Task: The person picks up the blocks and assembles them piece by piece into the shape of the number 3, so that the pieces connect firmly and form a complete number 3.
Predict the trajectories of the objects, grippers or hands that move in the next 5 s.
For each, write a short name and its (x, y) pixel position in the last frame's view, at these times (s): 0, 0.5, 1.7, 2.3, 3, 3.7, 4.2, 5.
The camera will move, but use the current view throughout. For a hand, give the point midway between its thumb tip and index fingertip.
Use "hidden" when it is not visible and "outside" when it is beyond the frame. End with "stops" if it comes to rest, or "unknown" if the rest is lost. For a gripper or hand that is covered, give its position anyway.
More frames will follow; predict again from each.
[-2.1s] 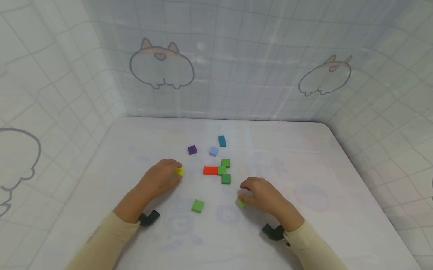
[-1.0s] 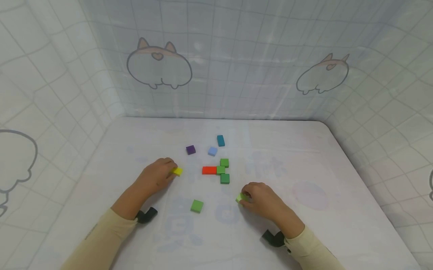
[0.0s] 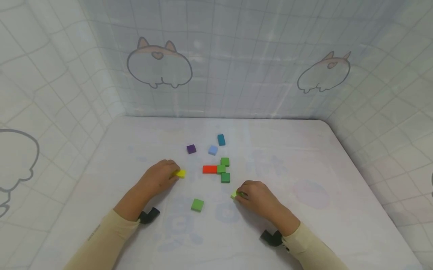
yellow rectangular block: (180, 174) (181, 175) (187, 179) (190, 182) (195, 185) (201, 189) (205, 191) (209, 192)
light green square block: (236, 195) (235, 194) (228, 192) (226, 191) (224, 190) stops
left hand: (171, 176) (173, 177) (179, 182) (182, 185) (188, 189) (195, 193) (199, 195) (202, 196)
right hand: (230, 199) (230, 199) (223, 197) (220, 195) (218, 195) stops

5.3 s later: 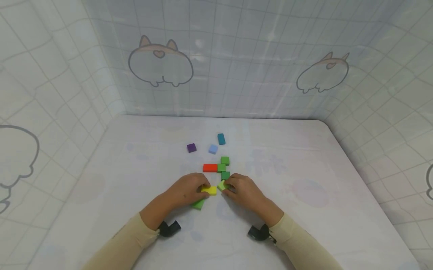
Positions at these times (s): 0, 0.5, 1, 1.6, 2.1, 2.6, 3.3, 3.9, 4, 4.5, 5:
left hand: (203, 194) (203, 194) (203, 194) (204, 193) (205, 194) (205, 194) (202, 193) (195, 204) (194, 205) (192, 207) (188, 208)

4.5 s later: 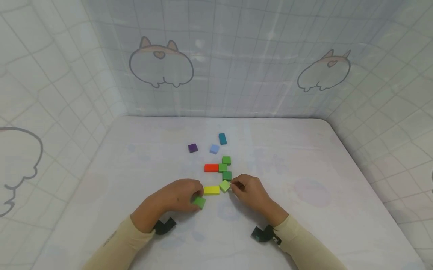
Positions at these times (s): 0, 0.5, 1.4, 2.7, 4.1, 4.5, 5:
green square block: (199, 202) (196, 202) (195, 192) (197, 188) stops
left hand: (194, 207) (189, 208) (188, 198) (189, 194) stops

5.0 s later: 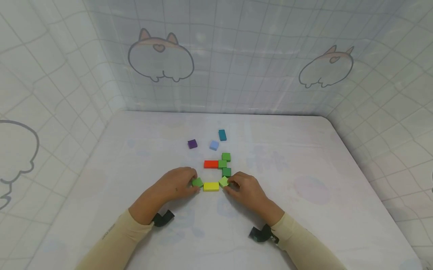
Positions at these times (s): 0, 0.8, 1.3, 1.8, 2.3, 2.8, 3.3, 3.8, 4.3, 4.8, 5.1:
left hand: (190, 189) (190, 189) (190, 189) (190, 189) (191, 184) (190, 168) (188, 155) (188, 148) stops
right hand: (220, 188) (220, 187) (220, 187) (220, 187) (221, 178) (222, 164) (218, 154) (215, 147) (212, 146) stops

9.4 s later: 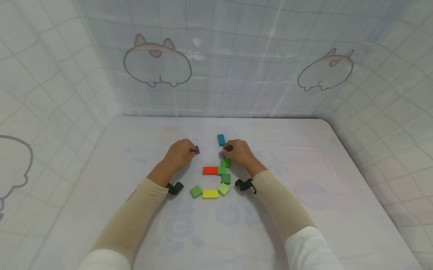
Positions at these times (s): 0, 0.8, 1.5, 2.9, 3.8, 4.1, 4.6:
right hand: (215, 153) (215, 153) (216, 153) (219, 143) (216, 142) (214, 142) (213, 143)

